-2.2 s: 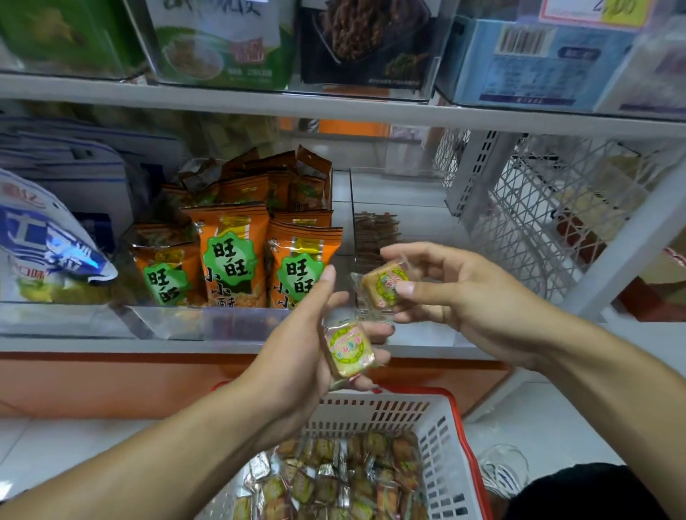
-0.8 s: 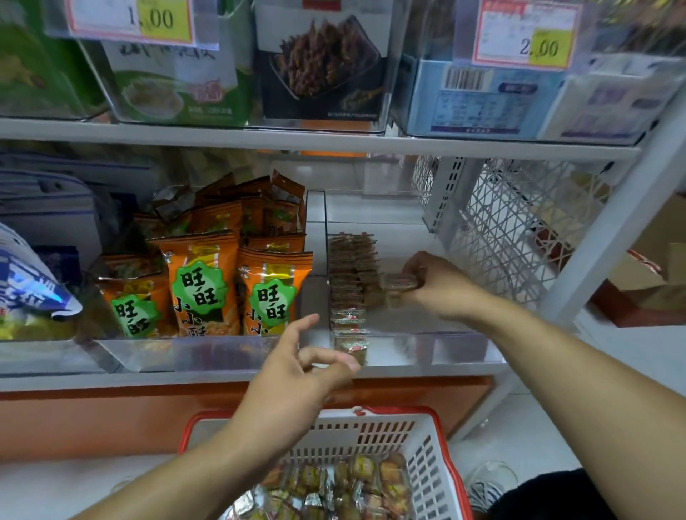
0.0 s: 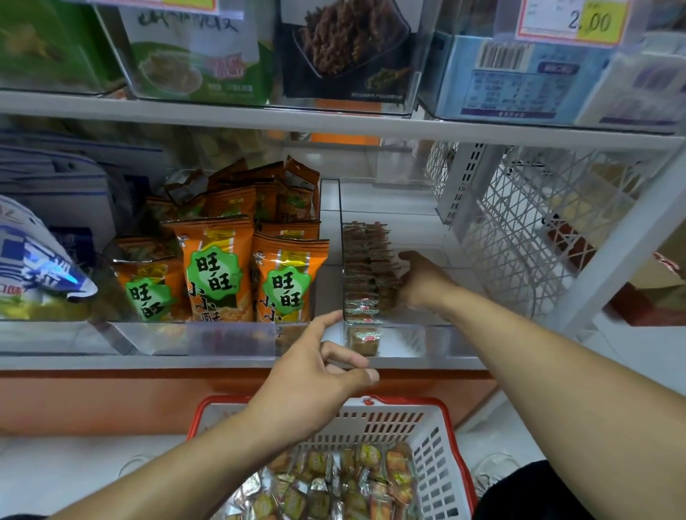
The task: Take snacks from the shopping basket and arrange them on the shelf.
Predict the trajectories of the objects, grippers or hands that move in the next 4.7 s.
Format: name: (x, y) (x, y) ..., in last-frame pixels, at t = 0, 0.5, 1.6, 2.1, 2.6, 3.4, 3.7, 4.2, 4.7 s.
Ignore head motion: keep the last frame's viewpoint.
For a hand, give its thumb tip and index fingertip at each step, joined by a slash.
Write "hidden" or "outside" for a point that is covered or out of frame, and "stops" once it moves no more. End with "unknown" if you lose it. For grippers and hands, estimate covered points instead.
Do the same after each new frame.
bunch of wrapped biscuit packets: hidden hidden hidden outside outside (359, 348) (366, 318) (357, 316) (388, 304)
bunch of wrapped biscuit packets: hidden hidden hidden hidden hidden (322, 378) (311, 325) (297, 320) (321, 351)
small wrapped biscuit packet: hidden hidden hidden hidden hidden (301, 405) (313, 373) (324, 364) (328, 391)
left hand: (380, 367)/(340, 300) (329, 518)/(323, 488) outside outside outside (338, 347)/(360, 350) (338, 313)/(353, 320) (342, 326)/(340, 312) (349, 321)/(370, 332)
right hand: (388, 306)/(400, 259) (364, 448)/(348, 440) outside/(329, 514) outside outside/(325, 511) (356, 355)/(356, 348) (370, 314)/(347, 329) (356, 322)/(331, 343) (394, 302)/(350, 302)

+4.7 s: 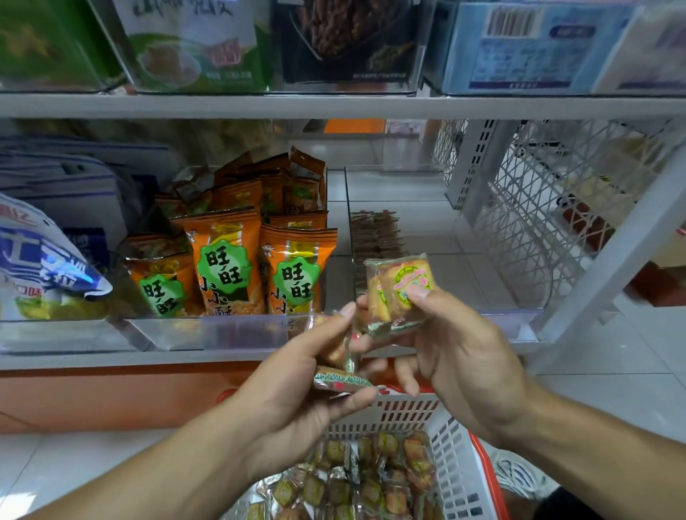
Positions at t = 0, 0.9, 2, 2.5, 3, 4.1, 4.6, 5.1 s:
bunch of wrapped biscuit packets: (399, 292) (398, 295) (382, 323) (398, 307) (416, 290) hidden hidden hidden
bunch of wrapped biscuit packets: (332, 341) (311, 314) (331, 332) (319, 298) (335, 312) (342, 318) (351, 302) (362, 315)
small wrapped biscuit packet: (341, 381) (329, 366) hidden (328, 363) (338, 371) (338, 381) (340, 361) (345, 374)
left hand: (359, 309)/(381, 320) (367, 312)/(372, 309) (377, 366)/(358, 321) (367, 335)/(350, 302) (373, 342)/(357, 318) (376, 349)/(365, 312) (360, 332)/(364, 302) (362, 357)/(361, 288)
right hand: (405, 288)/(360, 291) (404, 292)/(361, 276) (375, 302)/(344, 323) (396, 314)/(378, 301) (409, 306)/(408, 283) (351, 279)/(346, 276) (376, 296)/(349, 270) (367, 323)/(356, 281)

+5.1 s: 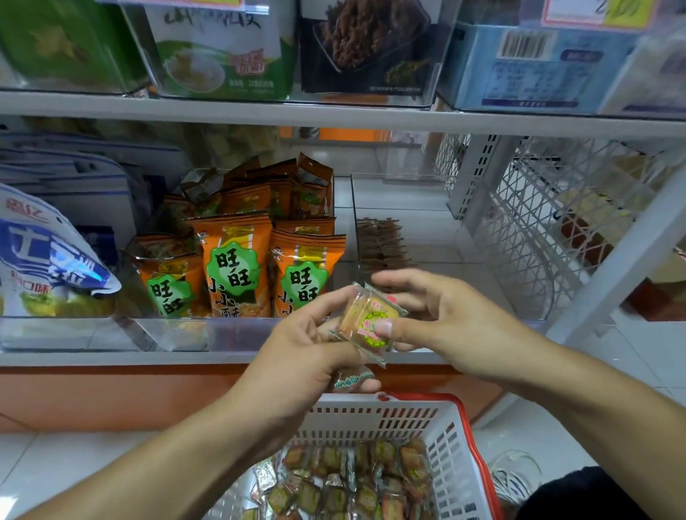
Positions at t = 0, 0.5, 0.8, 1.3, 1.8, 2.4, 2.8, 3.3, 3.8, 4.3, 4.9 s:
bunch of wrapped biscuit packets: (370, 321) (437, 285) (411, 315) (409, 321) hidden hidden hidden hidden hidden hidden hidden
small wrapped biscuit packet: (352, 378) (356, 376) (354, 365) (352, 366) (354, 344) (375, 317) (429, 257) (421, 247) (411, 242) (409, 243) (406, 230)
left hand: (369, 362)/(369, 294) (377, 358)/(331, 281) (369, 342)/(332, 285) (352, 325)/(352, 319) (339, 297)/(379, 322) (357, 324)/(355, 298) (407, 336)/(363, 286) (403, 337)/(353, 274) (404, 338)/(354, 279) (406, 339)/(354, 279) (404, 331)/(355, 280)
right hand: (375, 329)/(365, 287) (443, 296)/(440, 271) (429, 318)/(416, 313) (434, 309)/(430, 313) (363, 358)/(350, 322) (398, 308)/(387, 276) (426, 262)/(432, 239) (418, 242)/(425, 235) (410, 240)/(423, 243) (406, 247)/(414, 235) (407, 230)/(415, 234)

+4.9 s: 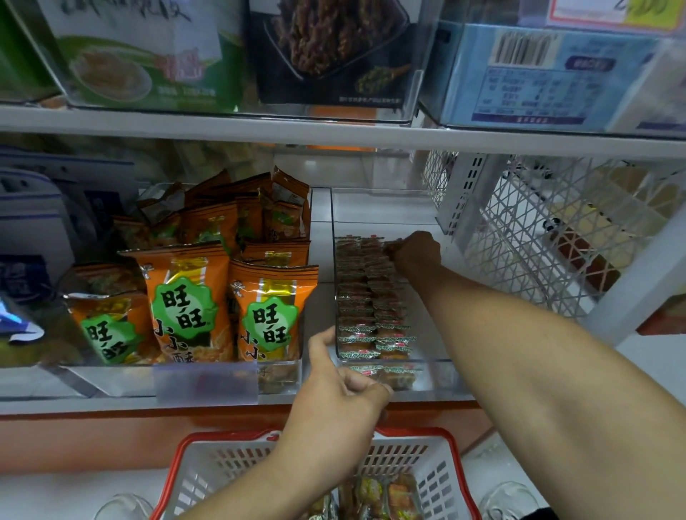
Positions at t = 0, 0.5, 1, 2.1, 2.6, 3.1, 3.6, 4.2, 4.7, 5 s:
bunch of wrapped biscuit packets: hidden hidden hidden outside (348, 495) (343, 435) (412, 475) (414, 453) (407, 414) (387, 470)
bunch of wrapped biscuit packets: hidden hidden hidden outside (314, 502) (305, 454) (318, 416) (326, 413) (327, 411) (324, 433)
left hand: (387, 377)/(332, 314) (388, 382)/(330, 310) outside/(331, 505) outside (325, 500)/(343, 501) (341, 403)/(351, 417) (335, 440)/(334, 374) (362, 447)/(346, 377) (345, 421)/(334, 362) (369, 443)/(357, 399)
right hand: (394, 248)/(402, 252) (404, 255)/(405, 261) outside/(351, 513) outside (411, 510)/(342, 493) (381, 453)/(359, 451) outside/(383, 447) (377, 444)/(371, 428) (401, 403)/(399, 392) (383, 457)/(377, 420)

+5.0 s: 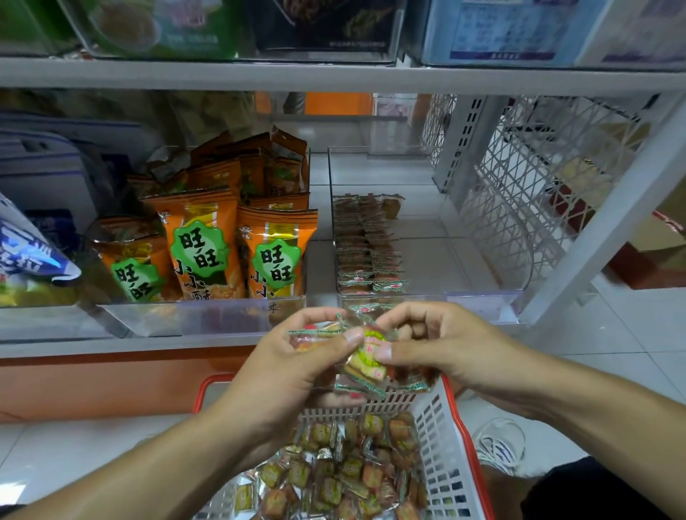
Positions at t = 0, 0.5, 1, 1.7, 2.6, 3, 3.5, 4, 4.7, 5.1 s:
bunch of wrapped biscuit packets: (375, 356) (394, 320) (386, 328) (380, 293) (395, 209) (391, 213) (391, 213) hidden hidden hidden
bunch of wrapped biscuit packets: (326, 345) (332, 339) (331, 343) (311, 307) (360, 296) (349, 298) (341, 308) (331, 293) (346, 316) (350, 276)
left hand: (363, 348)/(354, 322) (353, 346)/(336, 316) (351, 344)/(334, 313) (347, 306)/(331, 273) (396, 296)/(335, 230) (384, 291)/(323, 248) (302, 248)/(369, 277) (319, 258)/(355, 259) (334, 279)/(358, 263) (312, 262)/(342, 244)
right hand: (374, 357)/(370, 335) (401, 327)/(389, 298) (397, 342)/(383, 292) (370, 312)/(367, 294) (390, 215)/(405, 197) (404, 208)/(413, 177) (338, 329)/(337, 276) (348, 319)/(346, 296) (352, 327)/(329, 278) (353, 275)/(386, 301)

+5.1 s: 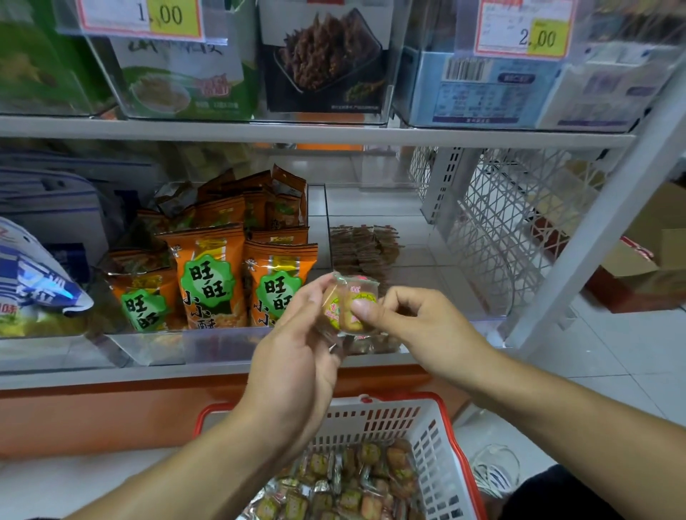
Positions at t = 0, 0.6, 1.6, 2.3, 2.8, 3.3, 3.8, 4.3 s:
bunch of wrapped biscuit packets: (349, 306) (404, 258) (393, 259) hidden hidden hidden hidden hidden
bunch of wrapped biscuit packets: hidden hidden hidden hidden hidden outside (340, 505) (347, 353)
left hand: (314, 293)/(341, 275) (402, 329)/(369, 262) (393, 358)/(389, 308) outside outside outside outside/(310, 511) (323, 356)/(348, 347)
right hand: (352, 305)/(383, 328) (398, 261)/(407, 250) (389, 258)/(393, 239) outside outside outside outside/(345, 493) (369, 377)/(349, 331)

